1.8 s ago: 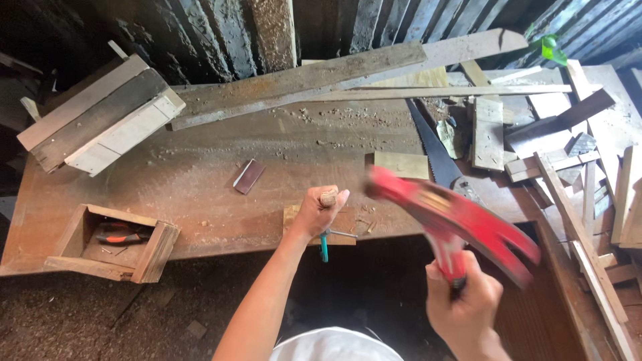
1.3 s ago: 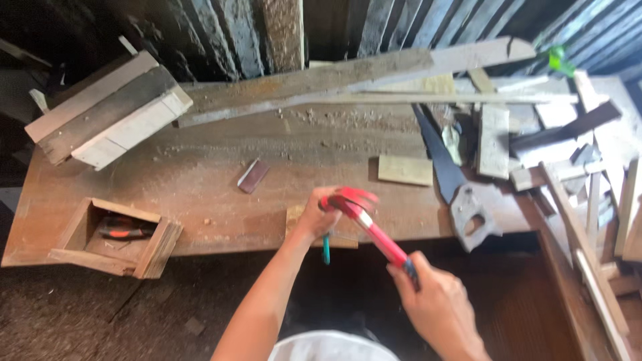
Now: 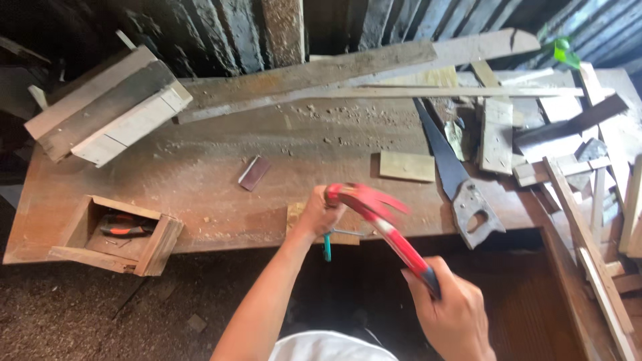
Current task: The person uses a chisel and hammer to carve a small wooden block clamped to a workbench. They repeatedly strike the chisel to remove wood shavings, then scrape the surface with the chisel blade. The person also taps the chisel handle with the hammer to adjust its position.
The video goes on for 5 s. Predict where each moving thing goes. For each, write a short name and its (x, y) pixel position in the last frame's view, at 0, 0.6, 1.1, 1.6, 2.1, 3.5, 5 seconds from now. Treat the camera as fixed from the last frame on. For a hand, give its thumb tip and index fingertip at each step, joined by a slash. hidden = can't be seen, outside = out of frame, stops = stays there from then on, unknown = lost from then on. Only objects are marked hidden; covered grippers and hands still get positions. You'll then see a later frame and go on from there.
red claw hammer: (391, 234) (388, 224) (396, 221) (399, 216) (374, 234) (382, 234) (377, 228)
left hand: (346, 199)/(350, 199) (349, 193)/(351, 193) (357, 200)/(346, 204) (355, 191)/(332, 203) (343, 193)/(348, 196) (347, 193)/(344, 201) (343, 195)/(342, 198)
right hand: (405, 269)/(414, 264) (391, 268)/(393, 271) (389, 268)/(387, 273) (390, 253)/(384, 259) (380, 265)/(387, 267) (389, 260)/(406, 263) (385, 257)/(398, 265)

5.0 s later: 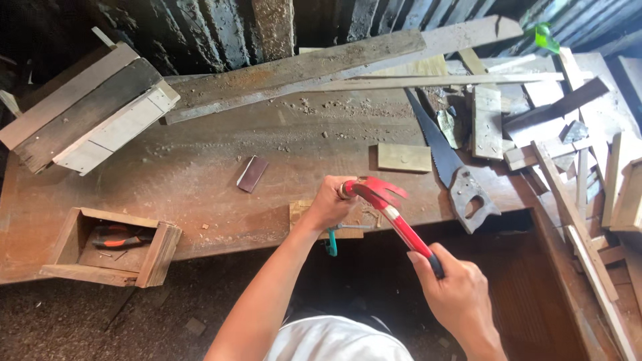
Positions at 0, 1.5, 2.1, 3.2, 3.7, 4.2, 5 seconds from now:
red claw hammer: (401, 226) (400, 240) (426, 228) (406, 255) (405, 264) (402, 260) (406, 278)
left hand: (361, 194)/(360, 198) (368, 199)/(354, 210) (361, 193)/(358, 198) (368, 180)/(348, 198) stops
right hand: (413, 255)/(424, 262) (413, 269)/(431, 269) (431, 255)/(435, 250) (422, 264)/(432, 259) (412, 272)/(422, 260) (409, 268)/(429, 261) (414, 286)/(423, 269)

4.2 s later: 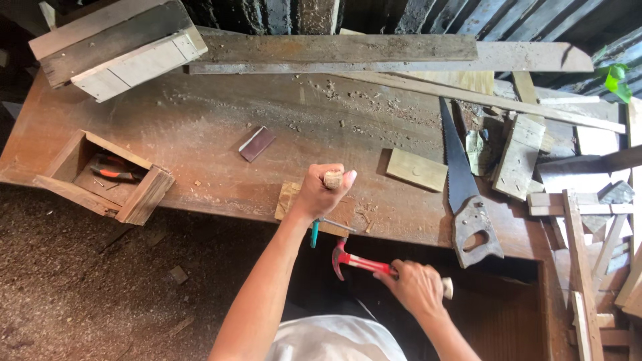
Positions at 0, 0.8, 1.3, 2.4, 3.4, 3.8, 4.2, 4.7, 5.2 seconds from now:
red claw hammer: (374, 266) (372, 284) (374, 267) (362, 184) (337, 163) (338, 164) (332, 170) (330, 175) (340, 165)
wooden-handled chisel: (332, 182) (335, 184) (333, 182) (227, 211) (235, 219) (230, 219) (239, 209) stops
left hand: (354, 174)/(332, 191) (355, 176)/(333, 192) (355, 175)/(336, 192) (221, 189)/(228, 211) (223, 197)/(240, 217) (223, 197)/(240, 215) (226, 191)/(243, 210) (227, 190)/(244, 210) (232, 184)/(243, 207)
right hand: (377, 275)/(401, 275) (376, 294)/(392, 281) (378, 275)/(395, 268) (374, 197)/(378, 205) (348, 168)/(350, 179) (352, 166)/(353, 178) (345, 174)/(349, 183) (347, 180)/(352, 188) (353, 178)/(354, 183)

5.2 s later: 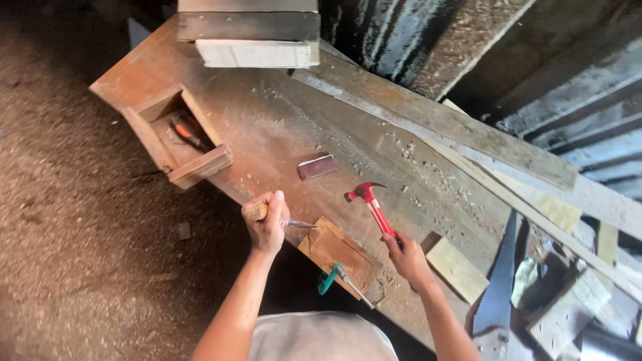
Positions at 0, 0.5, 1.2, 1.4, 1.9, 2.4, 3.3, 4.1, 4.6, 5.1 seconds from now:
red claw hammer: (381, 218) (401, 325) (384, 347) (367, 356) (374, 341) (417, 285) (400, 241) (402, 218) (380, 227) (394, 241)
wooden-handled chisel: (277, 218) (290, 218) (298, 227) (294, 226) (291, 219) (284, 214) (296, 227) (290, 227) (288, 227) (297, 228)
left hand: (278, 193)/(277, 218) (301, 199)/(289, 219) (310, 210)/(298, 231) (306, 209)/(293, 230) (301, 200)/(290, 222) (289, 190)/(282, 211) (299, 203)/(299, 230) (291, 201)/(293, 225) (290, 202)/(291, 227) (303, 204)/(303, 228)
right hand: (387, 237)/(386, 241) (393, 347)/(409, 348) (383, 360)/(402, 360) outside/(385, 359) (373, 353)/(388, 357) (423, 302)/(422, 306) (409, 254)/(411, 250) (405, 227)/(405, 237) (386, 238)/(388, 238) (406, 253)/(407, 254)

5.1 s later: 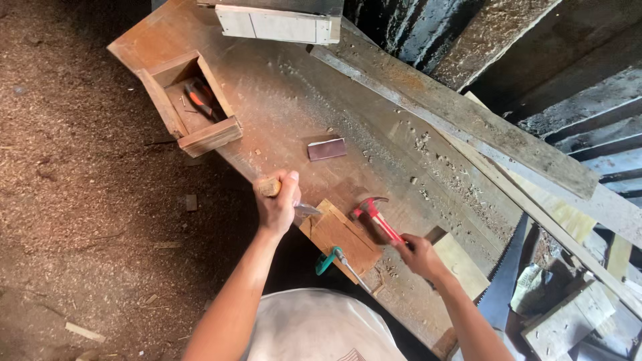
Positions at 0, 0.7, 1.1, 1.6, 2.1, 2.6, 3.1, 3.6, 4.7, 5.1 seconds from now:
red claw hammer: (387, 230) (399, 228) stops
wooden-handled chisel: (288, 201) (284, 201) (289, 200) (305, 215) (288, 195) (283, 179) (279, 174) stops
left hand: (294, 175)/(291, 199) (299, 179)/(291, 203) (316, 187)/(306, 208) (330, 213)/(312, 215) (288, 249)/(293, 228) (281, 228)/(284, 209) (293, 236)/(308, 202) (306, 241)/(336, 205) (307, 241)/(335, 204) (295, 264)/(337, 211)
right hand: (398, 243)/(399, 245) (404, 238)/(406, 236) (398, 239)/(404, 239) (375, 251)/(374, 243) (324, 252)/(330, 253) (328, 242)/(333, 251) (323, 245)/(330, 256) (326, 246)/(332, 264) (339, 253)/(347, 248) (394, 250)/(408, 248)

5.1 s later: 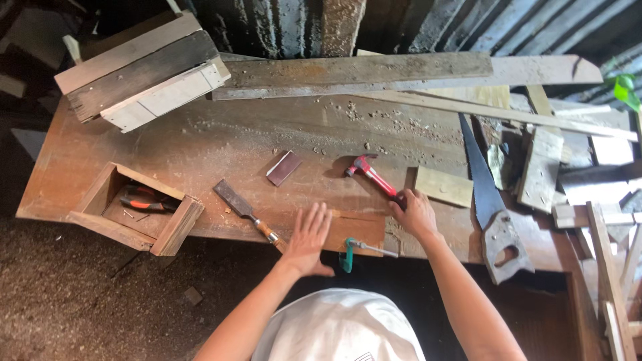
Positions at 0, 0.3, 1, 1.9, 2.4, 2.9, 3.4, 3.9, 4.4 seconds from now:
red claw hammer: (383, 186) (383, 190) (387, 182) (380, 194) (388, 173) (383, 190) (382, 182) (385, 174) (378, 192)
left hand: (329, 275)/(330, 210) (357, 271)/(347, 233) (367, 235)/(354, 231) (354, 249)/(343, 244) stops
right hand: (391, 206)/(399, 197) (389, 207)/(404, 196) (399, 198)/(402, 205) (399, 189)/(399, 187) (401, 186)/(403, 184) (404, 194)/(406, 193) (401, 191)/(405, 188) (402, 186)/(403, 183) (402, 194)/(401, 188)

